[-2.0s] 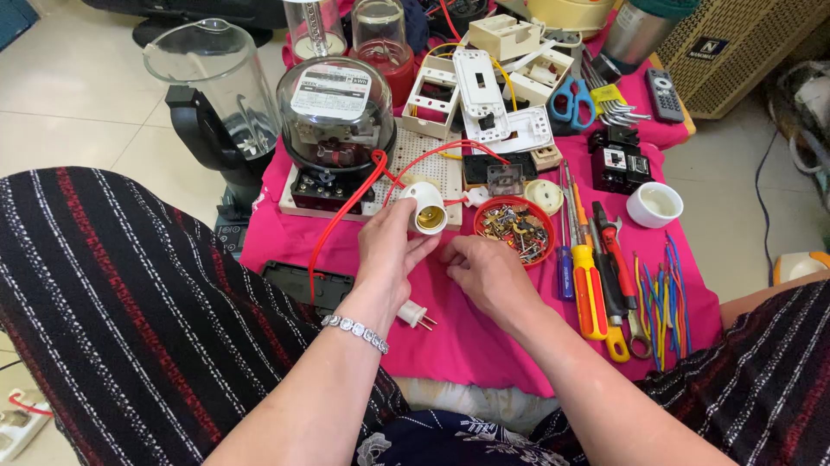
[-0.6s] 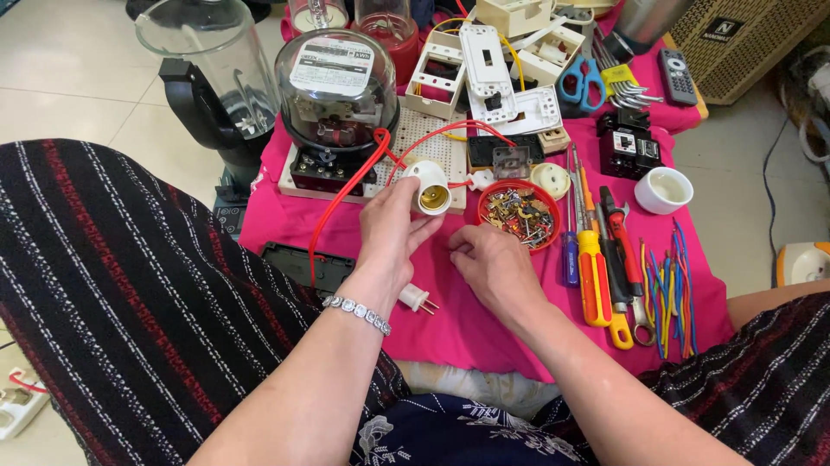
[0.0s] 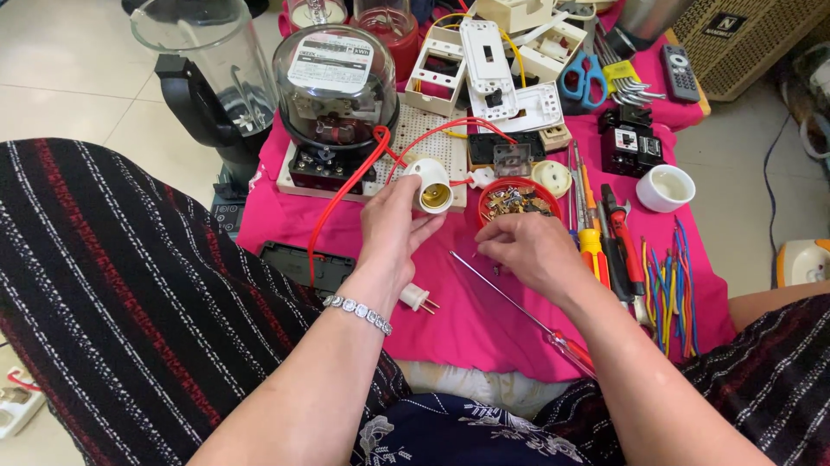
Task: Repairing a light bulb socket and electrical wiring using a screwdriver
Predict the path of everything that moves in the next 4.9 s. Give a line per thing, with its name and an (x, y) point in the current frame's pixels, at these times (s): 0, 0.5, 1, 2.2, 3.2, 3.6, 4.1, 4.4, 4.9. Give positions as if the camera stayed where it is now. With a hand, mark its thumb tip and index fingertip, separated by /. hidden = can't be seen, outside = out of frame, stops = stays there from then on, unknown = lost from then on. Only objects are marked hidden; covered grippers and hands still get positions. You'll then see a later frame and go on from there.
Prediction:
long red-handled screwdriver: (528, 315) (528, 315) (528, 315) (516, 301) (507, 296) (506, 295) (507, 297) (505, 296) (511, 294)
right hand: (485, 254)/(479, 246) (512, 272)/(515, 276) (477, 259)/(472, 259) (529, 316)/(532, 311) (510, 307)/(515, 310) (507, 306)/(514, 312) (508, 306)/(513, 311) (507, 306)/(512, 308) (512, 307)/(514, 303)

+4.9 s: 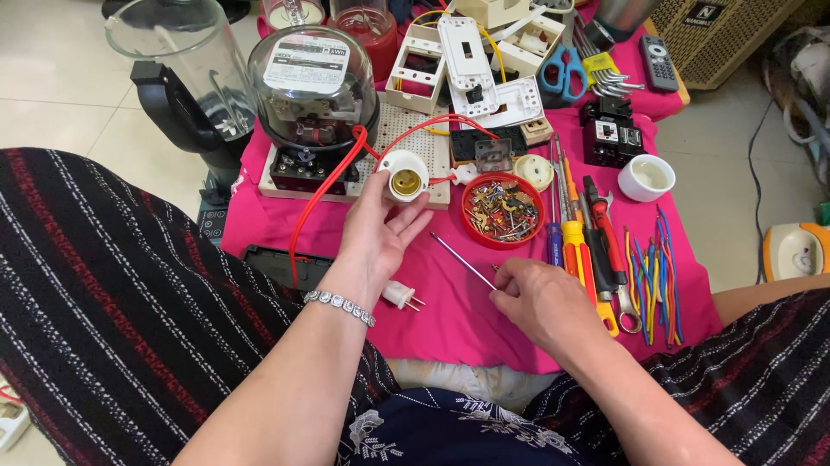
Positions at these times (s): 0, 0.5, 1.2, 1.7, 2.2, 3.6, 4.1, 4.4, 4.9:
white light bulb socket: (403, 176) (441, 181) (466, 178) (463, 177) (470, 179) (469, 183) (467, 187) (470, 182) (460, 179)
long red-handled screwdriver: (494, 289) (505, 303) stops
left hand: (386, 170)/(392, 178) (438, 179)/(433, 173) (459, 178)/(467, 165) (445, 162)/(447, 154) (465, 173)/(467, 168) (465, 177)/(467, 173) (466, 182)/(466, 176) (463, 178)/(471, 175) (478, 205)/(461, 177)
right hand: (497, 302)/(499, 298) (446, 187)/(461, 168) (480, 199)/(473, 153) (486, 202)/(483, 155) (489, 206)/(486, 158) (491, 203)/(478, 165) (490, 207)/(477, 171) (493, 203)/(481, 168) (487, 203)/(468, 175)

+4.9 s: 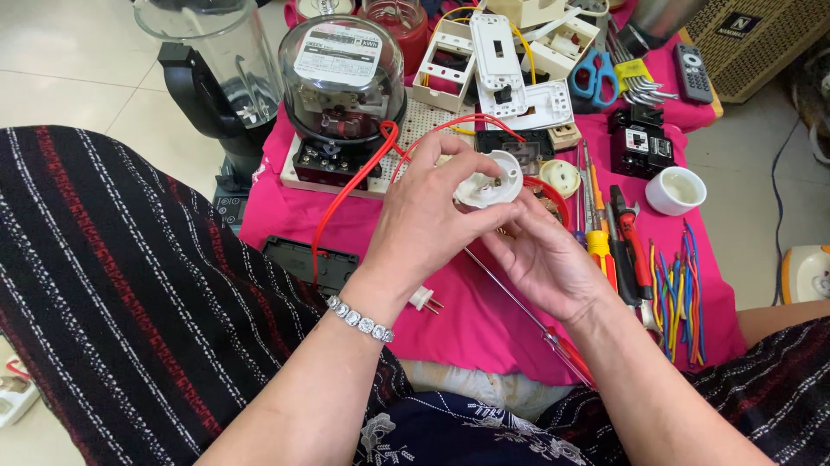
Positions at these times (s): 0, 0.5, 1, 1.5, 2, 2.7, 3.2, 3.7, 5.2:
white light bulb socket: (490, 183) (481, 189) (481, 191) (478, 197) (435, 182) (422, 183) stops
long red-handled screwdriver: (529, 315) (529, 315) (529, 315) (529, 315) (529, 315) (535, 316) (551, 299) (575, 260) (544, 245)
left hand: (510, 211)/(494, 181) (495, 207)/(484, 182) (497, 209)/(481, 187) (483, 194)/(469, 184) (413, 170)/(432, 178) (404, 172)/(418, 176) (399, 175)/(411, 178) (398, 175)/(407, 176) (401, 174)/(414, 179)
right hand: (516, 210)/(496, 179) (506, 214)/(487, 186) (497, 209)/(487, 180) (499, 205)/(492, 183) (558, 326)/(557, 319) (554, 355)/(554, 344) (561, 327)/(540, 304) (594, 295)/(566, 268) (549, 276)/(530, 244)

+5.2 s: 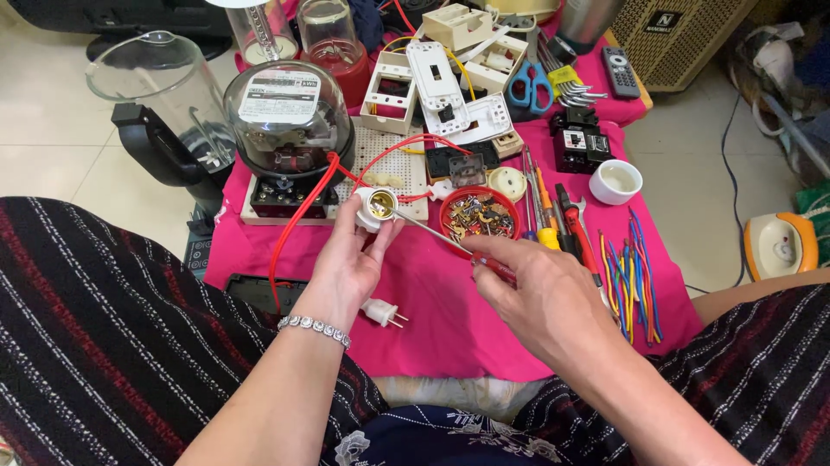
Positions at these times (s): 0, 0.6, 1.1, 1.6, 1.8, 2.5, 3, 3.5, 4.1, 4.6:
long red-handled screwdriver: (464, 250) (464, 250) (468, 249) (481, 253) (484, 250) (486, 254) (480, 251) (479, 252) (470, 248) (469, 249)
left hand: (356, 199)/(373, 201) (356, 202)/(373, 202) (357, 204)/(374, 206) (365, 198)/(373, 201) (369, 199)/(374, 199) (375, 199)/(375, 201) (370, 197)/(377, 198) stops
right hand: (487, 277)/(471, 249) (486, 277)/(470, 251) (491, 274)/(473, 251) (508, 273)/(491, 254) (514, 270)/(499, 254) (513, 262)/(489, 265) (504, 265)/(492, 254) (504, 265)/(489, 253) (496, 263)/(483, 251) (490, 264)/(475, 247)

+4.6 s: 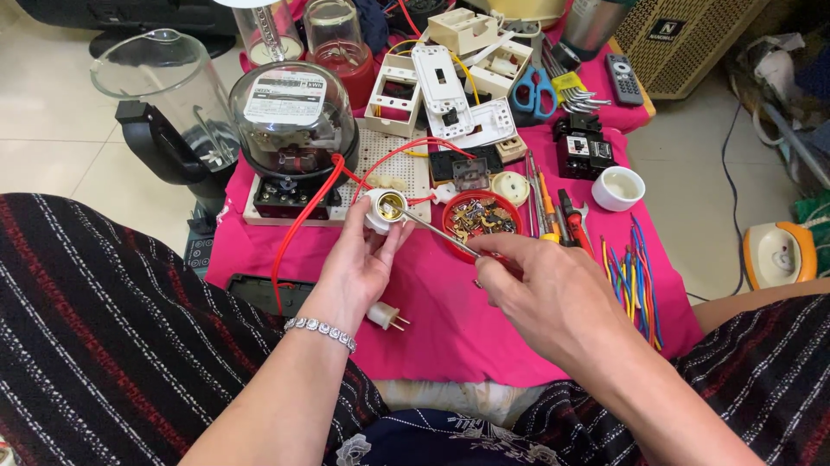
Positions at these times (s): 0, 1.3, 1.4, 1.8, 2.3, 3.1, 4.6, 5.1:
long red-handled screwdriver: (472, 252) (500, 250) (501, 251) (504, 263) (498, 268) (497, 268) (492, 264) (492, 260)
right hand: (493, 268)/(477, 250) (530, 260)/(508, 257) (530, 259)/(511, 257) (536, 259)/(514, 283) (530, 263)/(501, 276) (520, 273)/(502, 275) (517, 269)/(503, 269) (522, 269)/(503, 266)

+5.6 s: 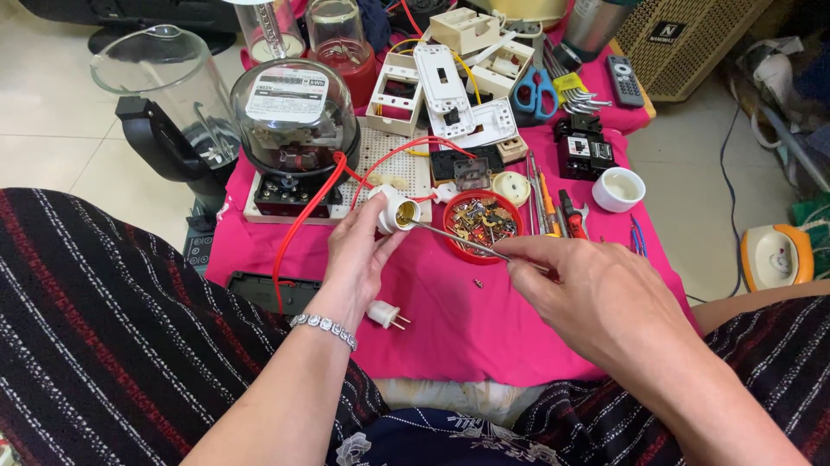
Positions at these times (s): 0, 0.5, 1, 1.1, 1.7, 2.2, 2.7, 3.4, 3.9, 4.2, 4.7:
long red-handled screwdriver: (493, 251) (494, 244) (493, 248) (494, 247) (492, 250) (493, 251) (497, 256) (510, 261) (501, 253) (493, 247) (491, 248)
right hand: (525, 269)/(509, 260) (541, 275)/(507, 258) (527, 275)/(508, 256) (531, 274)/(509, 254) (529, 273)/(506, 257) (529, 270)/(504, 259) (534, 272)/(512, 264) (545, 267)/(517, 267) (535, 266)/(510, 264) (527, 264)/(509, 258) (527, 263)/(507, 256)

